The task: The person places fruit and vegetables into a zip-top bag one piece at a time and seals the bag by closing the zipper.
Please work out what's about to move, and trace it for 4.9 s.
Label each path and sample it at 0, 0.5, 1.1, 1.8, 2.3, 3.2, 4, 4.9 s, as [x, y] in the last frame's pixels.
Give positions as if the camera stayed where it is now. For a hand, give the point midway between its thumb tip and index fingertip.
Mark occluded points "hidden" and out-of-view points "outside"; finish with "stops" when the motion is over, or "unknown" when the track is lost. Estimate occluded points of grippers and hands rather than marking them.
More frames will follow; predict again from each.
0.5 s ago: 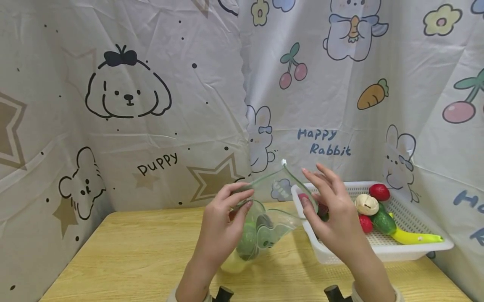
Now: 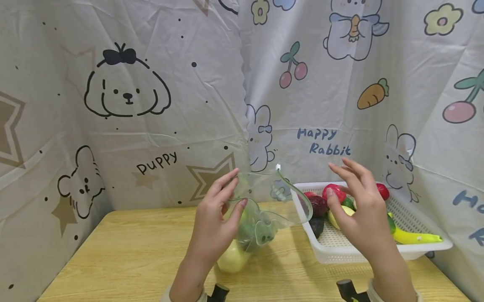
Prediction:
clear zip-top bag: [263, 216] [263, 218] [264, 218] [262, 217] [262, 217] [261, 217] [256, 222] [257, 224]
black avocado: [261, 228] [263, 229] [263, 229] [261, 229] [262, 228] [261, 228] [261, 233] [261, 242]
pale yellow pear: [340, 217] [340, 217] [340, 217] [341, 223] [332, 229] [331, 200] [287, 205] [256, 217]
green lime: [247, 232] [248, 232] [248, 231] [246, 231] [247, 231] [246, 230] [248, 237] [247, 242]
left hand: [240, 188] [240, 189] [239, 188] [238, 188] [239, 189] [237, 188] [247, 213] [246, 211]
right hand: [322, 178] [363, 178] [331, 212] [328, 221] [319, 228] [317, 195] [279, 200] [271, 200]

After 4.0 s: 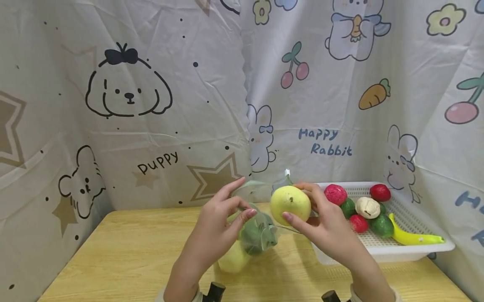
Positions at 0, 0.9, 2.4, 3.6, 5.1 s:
clear zip-top bag: [259, 222] [259, 225] [244, 208] [250, 207] [252, 215]
black avocado: [263, 233] [263, 243] [241, 220] [246, 221] [248, 229]
pale yellow pear: [290, 206] [259, 217] [225, 214] [232, 219] [234, 226]
pale yellow pear: [233, 258] [232, 258] [246, 254] [250, 253] [252, 261]
green lime: [250, 237] [249, 242] [233, 241] [237, 240] [238, 248]
left hand: [249, 213] [248, 212] [211, 178] [226, 185] [229, 186]
right hand: [281, 200] [273, 201] [265, 156] [303, 209] [305, 207]

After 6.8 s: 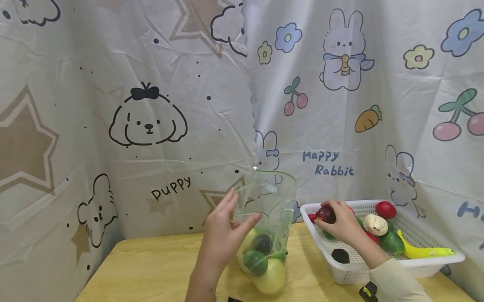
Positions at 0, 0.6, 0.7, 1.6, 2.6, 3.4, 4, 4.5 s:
dark purple fruit: [326, 216] [283, 169] [279, 172] [276, 244] [273, 243] stops
black avocado: [340, 256] [340, 256] [340, 256] [340, 256] [333, 251] [334, 247] [334, 223] [323, 188]
right hand: [311, 211] [268, 168] [262, 172] [299, 184] [322, 253] [319, 248] [319, 219] [309, 184]

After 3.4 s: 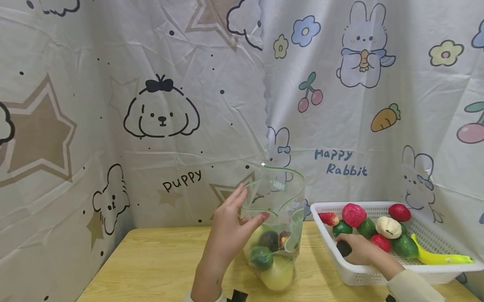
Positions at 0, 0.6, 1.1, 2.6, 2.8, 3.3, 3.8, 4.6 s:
black avocado: [344, 247] [346, 224] [337, 188] [270, 231] [265, 240] [266, 240] [267, 237] [269, 235]
right hand: [330, 247] [331, 219] [323, 183] [274, 173] [283, 173] [308, 180] [317, 208] [311, 214]

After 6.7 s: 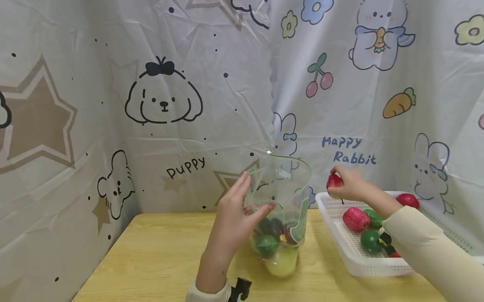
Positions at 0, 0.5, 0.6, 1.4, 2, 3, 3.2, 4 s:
red wax apple: [335, 183] [308, 142] [296, 148] [275, 214] [280, 212] stops
cream white cabbage: [407, 229] [407, 229] [407, 229] [407, 229] [407, 229] [381, 238] [372, 239] [365, 226]
right hand: [321, 181] [294, 141] [285, 146] [284, 161] [331, 160] [363, 233] [353, 236] [347, 220]

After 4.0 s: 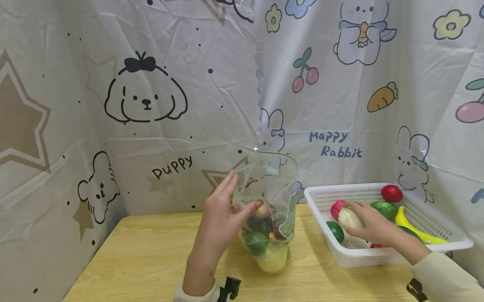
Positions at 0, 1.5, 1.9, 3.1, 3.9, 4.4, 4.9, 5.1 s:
cream white cabbage: [350, 220] [270, 147] [256, 201] [272, 209] stops
dark green avocado: [408, 234] [408, 234] [408, 234] [408, 234] [388, 232] [378, 232] [363, 231] [362, 225]
right hand: [334, 214] [263, 149] [268, 155] [352, 178] unknown

